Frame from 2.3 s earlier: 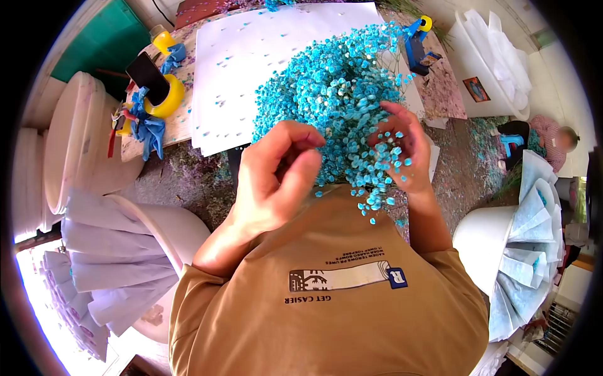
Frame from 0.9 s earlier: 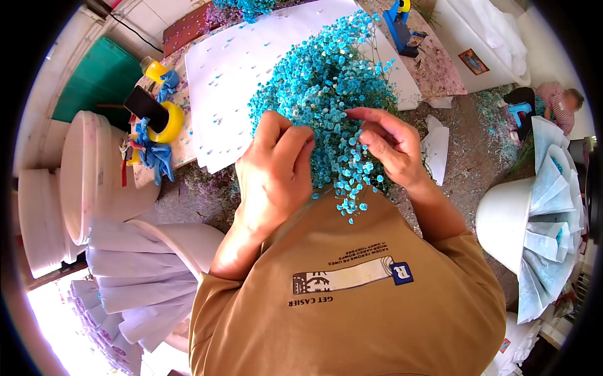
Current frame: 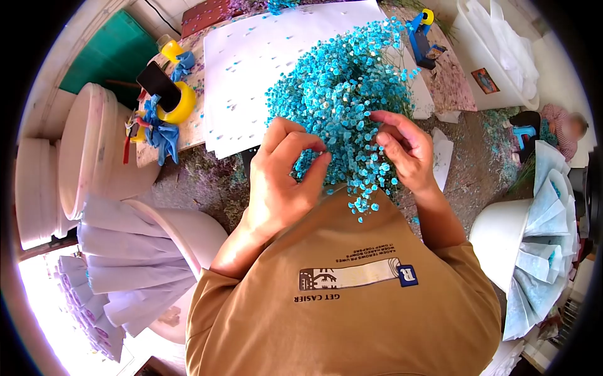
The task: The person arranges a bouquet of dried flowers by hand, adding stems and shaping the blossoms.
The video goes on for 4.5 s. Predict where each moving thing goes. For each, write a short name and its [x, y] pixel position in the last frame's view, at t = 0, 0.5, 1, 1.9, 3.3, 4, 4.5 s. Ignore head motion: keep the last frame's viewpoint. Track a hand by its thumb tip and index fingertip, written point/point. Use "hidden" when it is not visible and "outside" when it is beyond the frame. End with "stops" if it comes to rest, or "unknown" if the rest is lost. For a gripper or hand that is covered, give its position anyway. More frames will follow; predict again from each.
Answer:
left hand: [324, 158]/[320, 149] [311, 136]/[313, 127] [274, 133]/[285, 140] [304, 132]/[303, 120] [286, 107]/[287, 111] [280, 100]/[282, 111] [293, 107]/[295, 108]

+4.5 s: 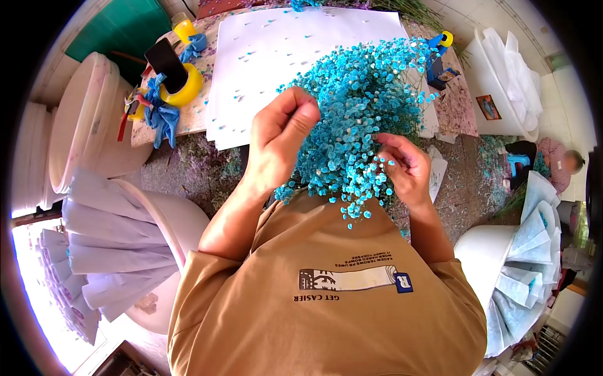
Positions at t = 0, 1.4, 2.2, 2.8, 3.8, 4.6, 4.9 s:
bouquet of blue dried baby's breath: [352, 119] [350, 121] [348, 123] [356, 120] [356, 121] [369, 114] [369, 114]
left hand: [316, 111]/[317, 113] [327, 147]/[331, 142] [295, 168]/[290, 169] [356, 177]/[367, 168] [303, 152]/[311, 154] [359, 143]/[361, 137] [364, 147]/[364, 139]
right hand: [383, 153]/[378, 138] [380, 154]/[375, 140] [381, 155]/[376, 140] [380, 159]/[373, 143] [379, 160]/[373, 146] [373, 164]/[368, 155] [371, 166]/[368, 158]

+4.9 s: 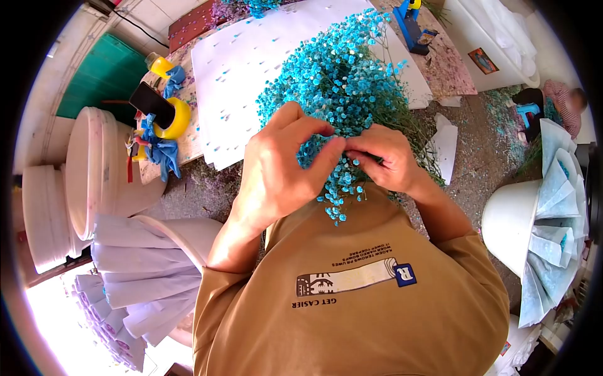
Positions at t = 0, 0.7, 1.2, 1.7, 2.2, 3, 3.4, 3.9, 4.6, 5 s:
bouquet of blue dried baby's breath: [332, 105] [333, 104] [331, 105] [331, 107] [333, 108] [347, 102] [349, 100] [339, 110] [333, 115] [327, 120]
left hand: [329, 142]/[327, 133] [299, 150]/[318, 148] [322, 157]/[326, 149] [313, 174]/[314, 172] [321, 128]/[333, 130] [353, 145]/[354, 130] [356, 150]/[358, 140] [313, 129]/[323, 129] [276, 154]/[270, 154] [315, 178]/[321, 162]
right hand: [353, 156]/[346, 149] [352, 159]/[345, 152] [352, 157]/[345, 152] [344, 122]/[343, 99] [352, 131]/[353, 118] [363, 147]/[371, 133] [362, 145]/[367, 131] [353, 159]/[351, 151] [352, 164]/[348, 151] [346, 168]/[341, 154]

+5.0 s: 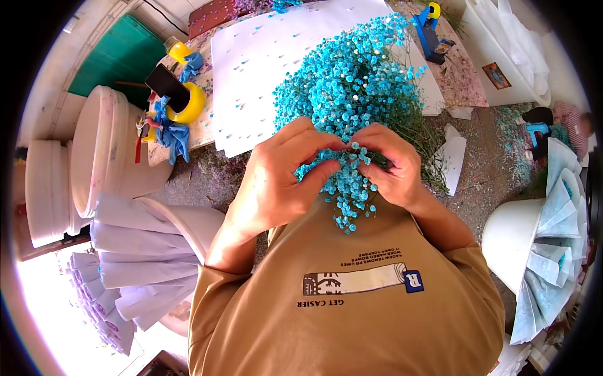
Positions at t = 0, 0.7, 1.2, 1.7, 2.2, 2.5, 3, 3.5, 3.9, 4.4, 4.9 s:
left hand: [331, 166]/[339, 151] [289, 152]/[309, 165] [338, 173]/[344, 166] [340, 162]/[339, 152] [341, 138]/[343, 124] [340, 141]/[342, 134] [344, 152]/[347, 139] [335, 166]/[334, 163] [319, 132]/[316, 126] [323, 145]/[327, 140] [286, 147]/[288, 138]
right hand: [360, 163]/[356, 147] [362, 146]/[363, 135] [365, 139]/[367, 131] [367, 142]/[366, 131] [371, 149]/[368, 126] [368, 148]/[367, 137] [367, 149]/[365, 139] [366, 154]/[364, 142] [361, 161]/[356, 151] [355, 159]/[357, 133] [362, 179]/[355, 161]

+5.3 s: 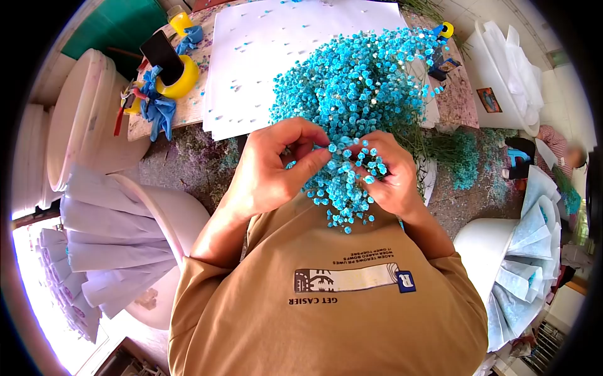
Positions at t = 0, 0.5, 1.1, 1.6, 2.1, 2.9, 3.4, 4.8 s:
left hand: [322, 155]/[322, 142] [318, 149]/[321, 143] [322, 159]/[317, 148] [324, 143]/[323, 136] [323, 112]/[323, 104] [332, 117]/[331, 114] [326, 88]/[324, 97] [349, 99]/[349, 91]
right hand: [356, 169]/[354, 152] [354, 170]/[352, 148] [355, 172]/[350, 152] [354, 175]/[346, 154] [356, 173]/[345, 151] [393, 118]/[389, 90] [365, 120]/[361, 113] [361, 120]/[359, 112]

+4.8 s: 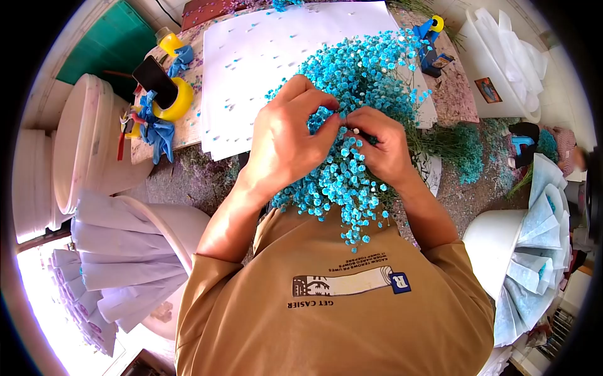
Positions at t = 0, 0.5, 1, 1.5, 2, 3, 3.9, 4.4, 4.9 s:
bouquet of blue dried baby's breath: [345, 129] [344, 129] [338, 131] [337, 132] [340, 130] [340, 131] [342, 131] [333, 137] [334, 140]
left hand: [332, 118]/[332, 109] [331, 123]/[327, 114] [342, 184]/[332, 181] [312, 119]/[313, 111] [307, 119]/[306, 118] [280, 104]/[292, 118] [270, 102]/[270, 103] [222, 124]/[231, 149] [268, 183]/[266, 177]
right hand: [350, 135]/[346, 127] [349, 136]/[347, 127] [349, 146]/[347, 131] [352, 150]/[348, 139] [355, 148]/[348, 137] [356, 152]/[351, 143] [355, 150]/[354, 141] stops

